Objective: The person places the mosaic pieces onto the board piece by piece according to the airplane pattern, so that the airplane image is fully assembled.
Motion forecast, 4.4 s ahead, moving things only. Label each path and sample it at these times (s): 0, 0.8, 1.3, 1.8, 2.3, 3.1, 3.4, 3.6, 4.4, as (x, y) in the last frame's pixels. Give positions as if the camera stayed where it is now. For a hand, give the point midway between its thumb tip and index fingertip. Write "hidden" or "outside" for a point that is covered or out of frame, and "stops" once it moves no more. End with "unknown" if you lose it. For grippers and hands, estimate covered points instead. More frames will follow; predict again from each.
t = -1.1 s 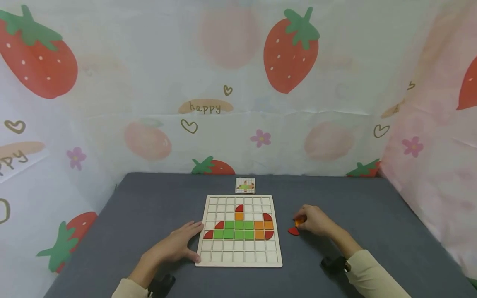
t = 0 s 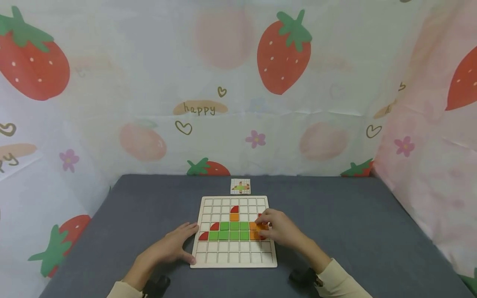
orange square tile: (262, 225) (236, 238) (234, 242) stops
right hand: (253, 223) (230, 235) (228, 239) (229, 240) (238, 234) (271, 222) (277, 224) (280, 227) (280, 229)

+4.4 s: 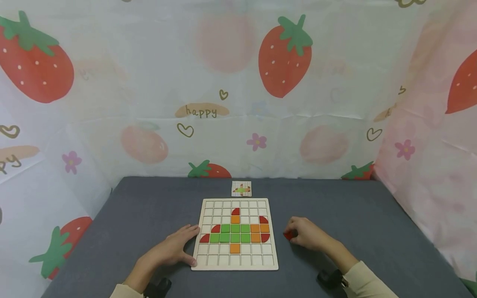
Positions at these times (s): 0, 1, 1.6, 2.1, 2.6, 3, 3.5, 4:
red quarter-circle tile: (288, 235) (282, 236) (267, 237) (258, 239) (241, 251) (235, 257) stops
right hand: (281, 231) (273, 232) (262, 232) (251, 235) (236, 248) (231, 254) stops

